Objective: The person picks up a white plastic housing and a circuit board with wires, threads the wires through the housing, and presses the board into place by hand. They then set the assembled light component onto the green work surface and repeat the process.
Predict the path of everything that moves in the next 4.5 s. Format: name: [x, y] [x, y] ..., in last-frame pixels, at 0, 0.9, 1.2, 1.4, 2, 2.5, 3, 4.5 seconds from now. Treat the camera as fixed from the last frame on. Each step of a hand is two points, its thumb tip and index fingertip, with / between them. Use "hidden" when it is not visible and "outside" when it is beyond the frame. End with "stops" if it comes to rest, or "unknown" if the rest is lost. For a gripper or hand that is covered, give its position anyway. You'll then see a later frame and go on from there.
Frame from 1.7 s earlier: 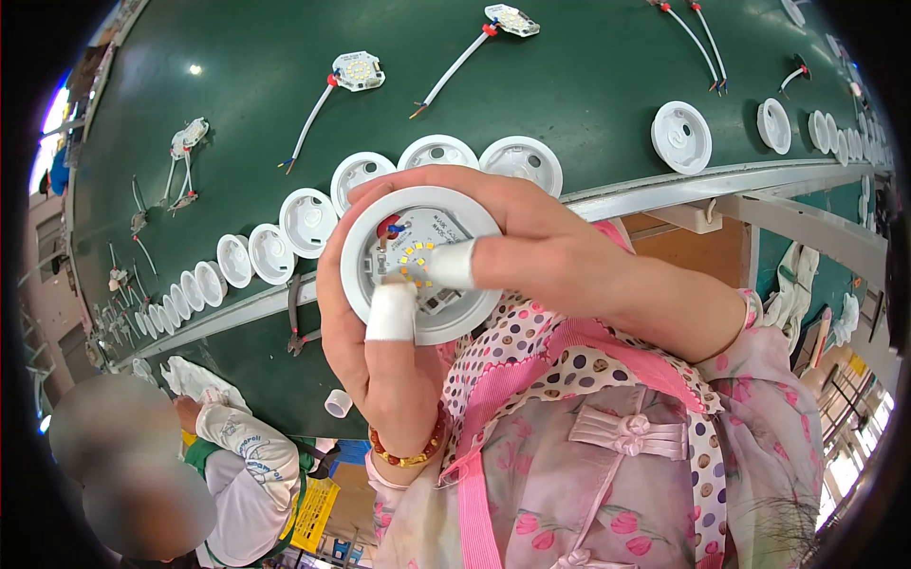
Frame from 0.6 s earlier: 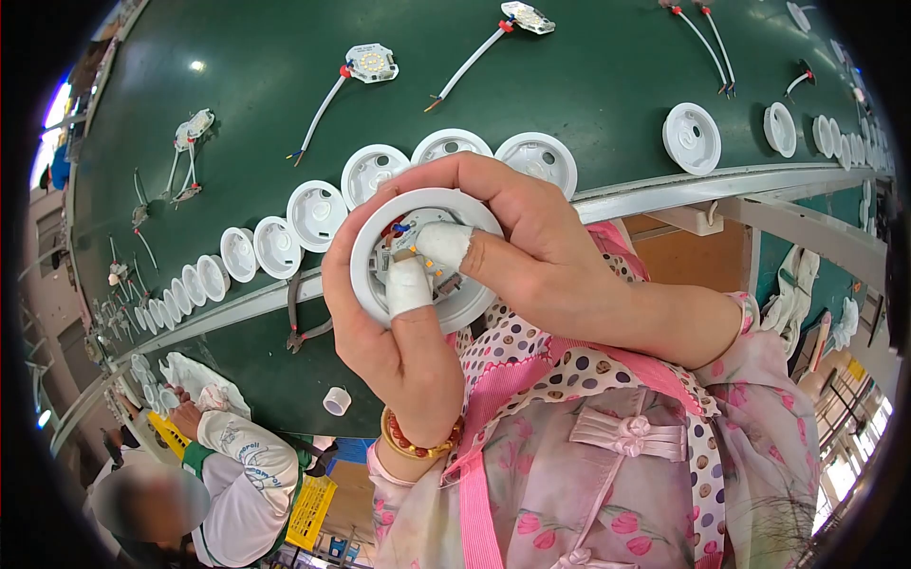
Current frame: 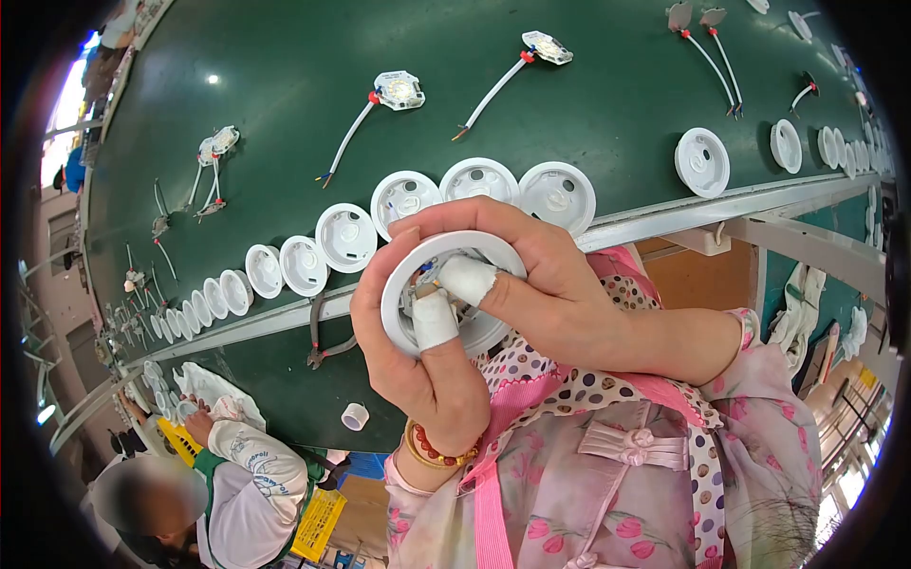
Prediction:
white round plastic housing: [453, 294] [467, 283] [464, 294] [467, 307] [430, 306] [431, 324] [414, 314] [396, 273]
LED circuit board with wires: [447, 284] [464, 282] [461, 290] [460, 309] [424, 302] [422, 323] [409, 310] [389, 268]
left hand: [420, 298]/[388, 244] [523, 346]/[427, 220] [515, 347]/[424, 232] [511, 352]/[425, 250] [483, 355]/[372, 251] [478, 362]/[374, 281] [474, 359]/[361, 261] [456, 359]/[287, 271]
right hand: [467, 282]/[412, 233] [447, 281]/[418, 230] [443, 294]/[412, 248] [443, 305]/[406, 255] [470, 325]/[397, 251] [413, 322]/[377, 284] [409, 316]/[372, 270] [392, 250]/[346, 203]

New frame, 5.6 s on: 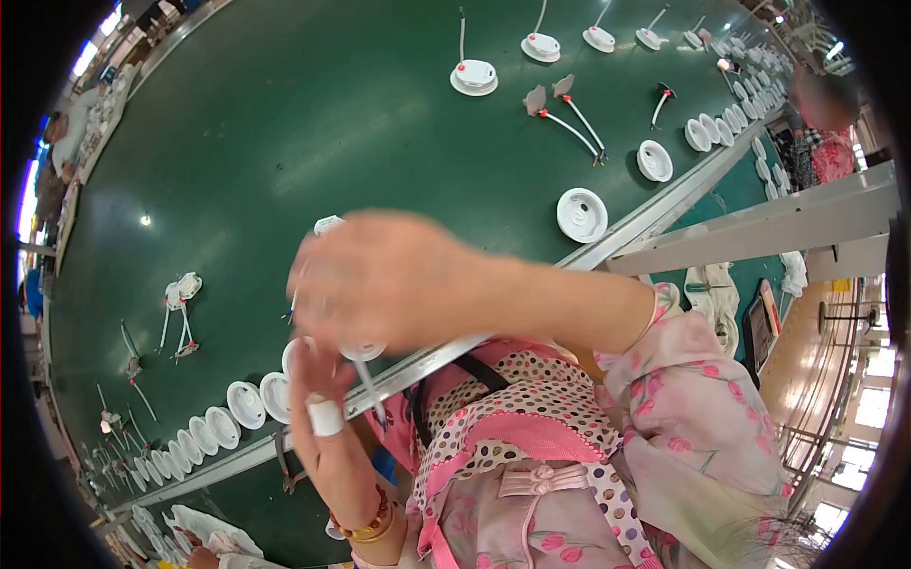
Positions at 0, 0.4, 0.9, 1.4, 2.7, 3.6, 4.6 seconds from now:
white round plastic housing: [407, 303] [407, 303] [407, 303] [407, 303] [332, 405] [315, 417] [326, 408]
LED circuit board with wires: [389, 309] [373, 366] [492, 319] [578, 176] [558, 442] [490, 529] [447, 457]
left hand: [324, 389]/[312, 349] [386, 415]/[405, 417] [431, 478]/[447, 452] [412, 329]/[407, 269] [382, 406]/[277, 410] [361, 407]/[263, 424] [365, 416]/[273, 407]
right hand: [340, 324]/[317, 316] [378, 431]/[355, 414] [459, 407]/[447, 412] [502, 200]/[481, 187] [403, 468]/[368, 447] [373, 470]/[356, 462] [353, 445]/[316, 432]

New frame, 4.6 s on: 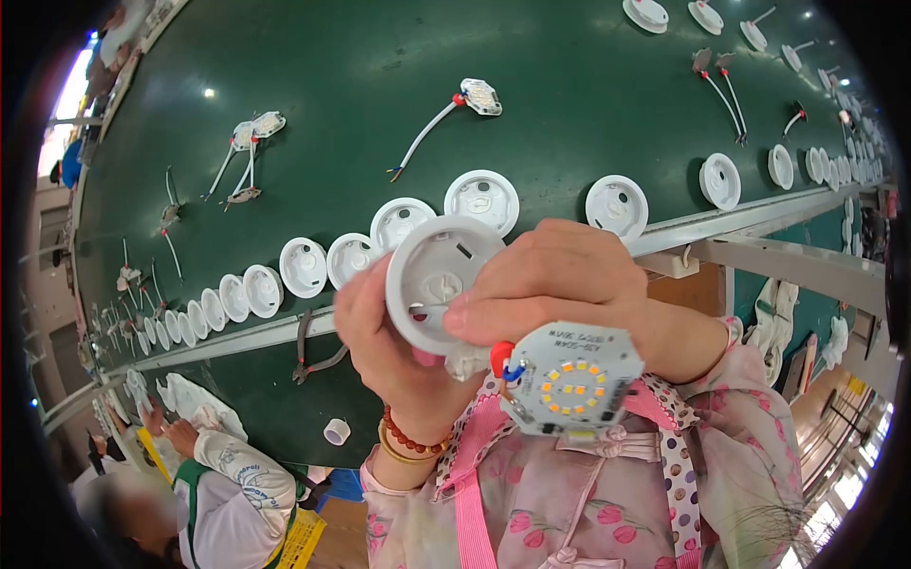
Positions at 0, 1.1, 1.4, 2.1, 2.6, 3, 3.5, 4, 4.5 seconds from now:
white round plastic housing: [447, 284] [460, 304] [461, 310] [487, 330] [467, 332] [459, 341] [447, 285] [413, 313] [388, 319]
LED circuit board with wires: [572, 381] [473, 315] [469, 322] hidden hidden hidden hidden [410, 313] [386, 315]
left hand: [492, 308]/[379, 265] [501, 339]/[407, 277] [495, 345]/[409, 271] [436, 382]/[463, 354] [422, 395]/[444, 369] [405, 394]/[422, 377] [450, 360]/[381, 284] [412, 347]/[365, 260] [366, 315]/[347, 268]
right hand: [489, 340]/[458, 311] [478, 325]/[473, 264] [485, 349]/[424, 269] [524, 381]/[458, 292] [498, 380]/[441, 303] [500, 397]/[432, 320] [458, 353]/[434, 230] [416, 306]/[397, 257] [398, 301]/[377, 268]

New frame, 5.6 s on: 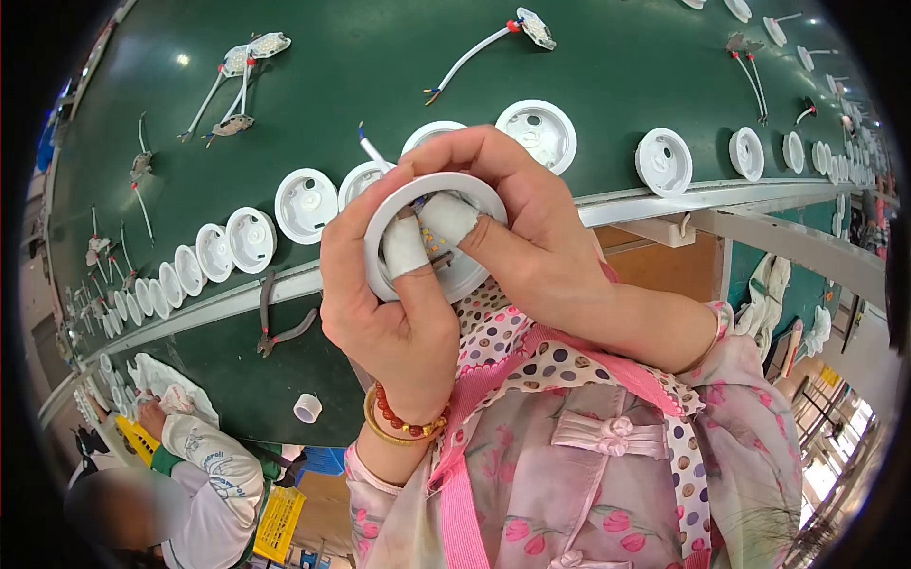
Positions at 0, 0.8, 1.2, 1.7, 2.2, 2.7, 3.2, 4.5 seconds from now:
white round plastic housing: [436, 239] [426, 240] [369, 231] [407, 265] [392, 272] [398, 261] [382, 264] outside
LED circuit board with wires: [433, 235] [420, 236] [368, 228] [404, 262] [387, 264] [396, 254] [383, 259] hidden
left hand: [395, 230]/[393, 177] [486, 298]/[367, 178] [446, 286]/[297, 197] [405, 287]/[328, 206] [360, 274]/[312, 218] [469, 313]/[336, 193] [461, 315]/[341, 198] [333, 305]/[225, 214]
right hand: [458, 216]/[426, 171] [422, 245]/[385, 171] [485, 226]/[420, 134] [422, 263]/[382, 195] [401, 269]/[362, 210] [417, 268]/[385, 217] [381, 265]/[370, 224] outside

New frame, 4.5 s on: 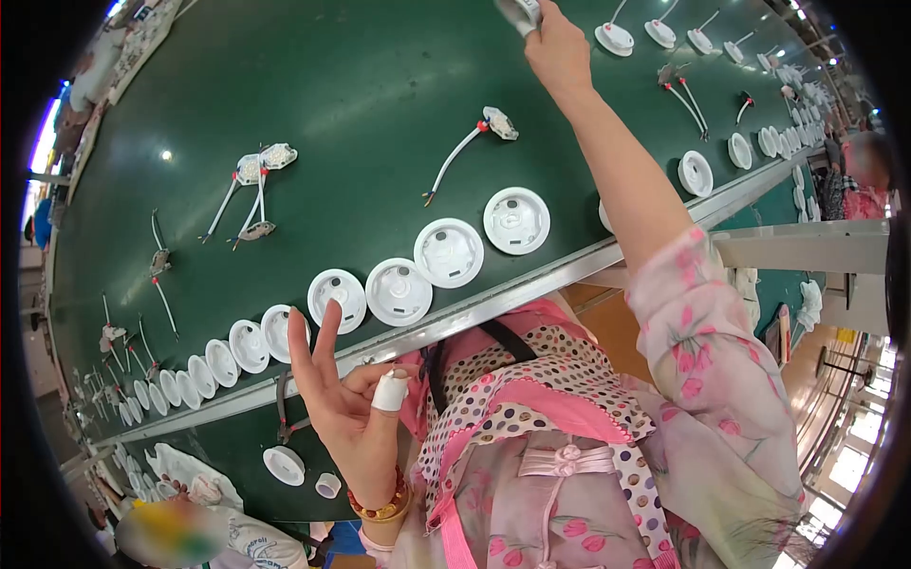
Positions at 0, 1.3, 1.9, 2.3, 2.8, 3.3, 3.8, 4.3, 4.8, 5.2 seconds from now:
white round plastic housing: [518, 11] [514, 38] stops
white round plastic housing: [448, 252] [448, 252] [448, 252] [448, 252] [487, 282] [434, 368] [327, 364] [352, 367] [337, 359] [362, 374]
LED circuit board with wires: [500, 122] [344, 347] [548, 311] [680, 160] [621, 221] [599, 226] [651, 350] [576, 312] [468, 346] [454, 348]
left hand: [391, 370]/[294, 314] [348, 409]/[377, 426] [457, 474]/[496, 451] [442, 306]/[399, 222] [500, 324]/[450, 230] [463, 418]/[406, 304] [391, 375]/[271, 343] [398, 376]/[301, 350] [379, 371]/[289, 354] [401, 393]/[315, 357]
right hand: [525, 28]/[531, 3] [399, 330]/[352, 216] [507, 423]/[486, 415] [596, 165]/[579, 137] [513, 225]/[505, 202] [440, 306]/[421, 279] [438, 443]/[412, 404] [399, 387]/[361, 355] [400, 449]/[346, 335] [379, 390]/[353, 348]

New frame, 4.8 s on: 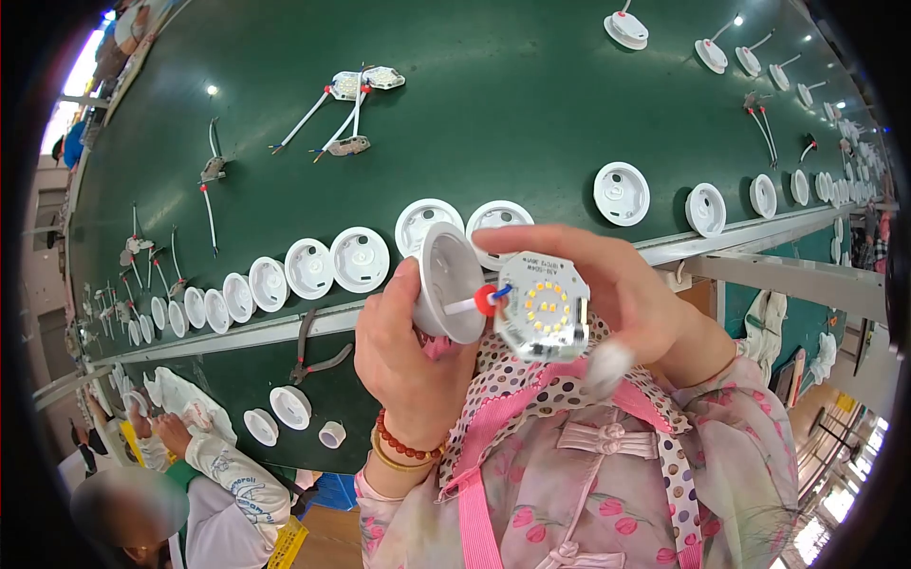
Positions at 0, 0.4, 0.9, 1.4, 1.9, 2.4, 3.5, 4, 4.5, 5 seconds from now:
white round plastic housing: [450, 283] [479, 302] [499, 308] [518, 319] [495, 314] [478, 314] [426, 310] [416, 327] [406, 323] [392, 317]
LED circuit board with wires: [541, 306] [522, 310] [511, 311] hidden hidden hidden [418, 311] [414, 325] [400, 321] [385, 316]
left hand: [481, 307]/[405, 265] [502, 333]/[443, 272] [506, 345]/[462, 270] [456, 360]/[478, 332] [449, 356]/[466, 347] [448, 363]/[462, 351] [449, 364]/[391, 257] [394, 342]/[373, 274] [380, 324]/[365, 279] [363, 315]/[355, 274]
right hand: [574, 369]/[492, 251] [523, 314]/[497, 265] [510, 350]/[462, 257] [539, 375]/[489, 280] [510, 371]/[475, 280] [491, 368]/[460, 287] [443, 368]/[417, 326] [452, 330]/[426, 271] [427, 307]/[397, 271] [409, 307]/[384, 265]

